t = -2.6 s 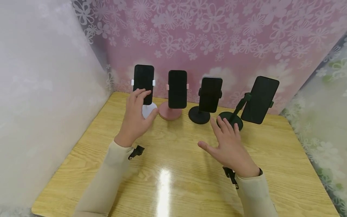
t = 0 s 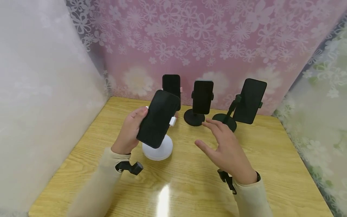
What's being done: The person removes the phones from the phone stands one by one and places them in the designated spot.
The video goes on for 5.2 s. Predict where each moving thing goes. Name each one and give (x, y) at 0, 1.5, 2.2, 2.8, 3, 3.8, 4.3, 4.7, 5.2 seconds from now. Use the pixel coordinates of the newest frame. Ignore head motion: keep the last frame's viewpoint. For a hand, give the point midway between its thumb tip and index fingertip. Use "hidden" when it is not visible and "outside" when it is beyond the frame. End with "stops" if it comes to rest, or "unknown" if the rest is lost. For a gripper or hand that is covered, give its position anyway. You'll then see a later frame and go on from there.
white phone stand: (158, 149) (188, 158) (187, 158) (187, 158) (190, 157) (170, 149) (170, 148) stops
black smartphone: (158, 119) (184, 136) (183, 137) (184, 137) (186, 138) (189, 138) (189, 135) stops
left hand: (153, 112) (177, 122) (179, 124) (178, 127) (178, 129) (179, 134) (179, 132) stops
right hand: (202, 132) (196, 144) (196, 147) (196, 148) (198, 146) (199, 138) (199, 137) stops

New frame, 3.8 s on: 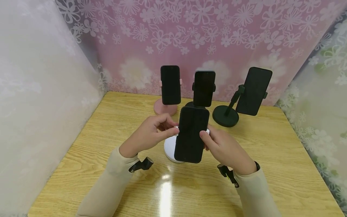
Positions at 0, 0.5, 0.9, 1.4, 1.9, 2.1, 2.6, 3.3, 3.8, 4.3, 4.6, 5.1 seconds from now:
black smartphone: (191, 134) (191, 132) (191, 129) (191, 129) (191, 129) (191, 129) (190, 129) (190, 128) (187, 126) (183, 133) (183, 139) (183, 140)
right hand: (202, 134) (202, 133) (204, 132) (205, 132) (205, 133) (204, 133) (207, 131) (210, 113) (191, 110) (184, 101) (182, 101) (183, 110)

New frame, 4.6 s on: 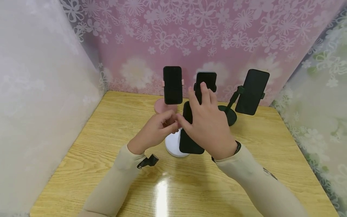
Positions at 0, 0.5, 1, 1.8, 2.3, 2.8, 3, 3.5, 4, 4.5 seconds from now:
right hand: (187, 101) (188, 109) (186, 109) (186, 108) (186, 107) (185, 107) (184, 107) (184, 108) stops

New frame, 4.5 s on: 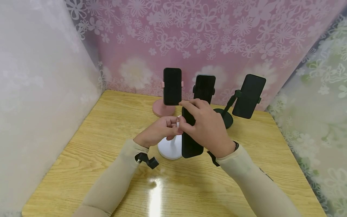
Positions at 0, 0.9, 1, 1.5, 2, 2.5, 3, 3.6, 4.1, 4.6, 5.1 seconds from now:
black smartphone: (190, 140) (191, 140) (191, 140) (193, 142) (192, 143) (193, 147) (221, 151) (230, 162) (229, 159) stops
right hand: (184, 110) (183, 113) (183, 113) (185, 114) (186, 117) (189, 136) (220, 139) (224, 140) (222, 139) (220, 142) (215, 129)

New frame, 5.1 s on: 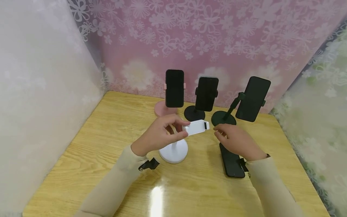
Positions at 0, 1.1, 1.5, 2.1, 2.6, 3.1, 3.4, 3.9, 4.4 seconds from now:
white phone stand: (175, 146) (178, 148) (178, 148) (177, 147) (173, 146) (134, 117) (131, 100) (138, 103) (138, 102)
left hand: (191, 131) (194, 128) (196, 129) (194, 127) (177, 110) (126, 85) (125, 81) (136, 79) (137, 81)
right hand: (218, 131) (215, 129) (217, 122) (213, 121) (215, 121) (215, 120) (210, 122) (208, 121) (217, 117)

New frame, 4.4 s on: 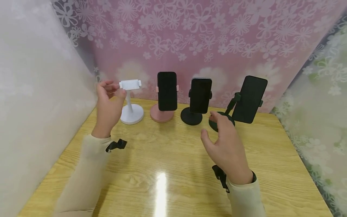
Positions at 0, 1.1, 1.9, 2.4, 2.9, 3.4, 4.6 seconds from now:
pink phone stand: (162, 113) (162, 113) (162, 113) (166, 117) (165, 120) (162, 131) (189, 172)
black smartphone: (168, 91) (168, 91) (168, 91) (168, 91) (166, 93) (170, 99) (179, 150)
left hand: (125, 86) (168, 115) (163, 107) (166, 106) (164, 106) (164, 111) (166, 155)
right hand: (209, 120) (211, 122) (207, 125) (208, 126) (209, 128) (209, 127) (197, 149)

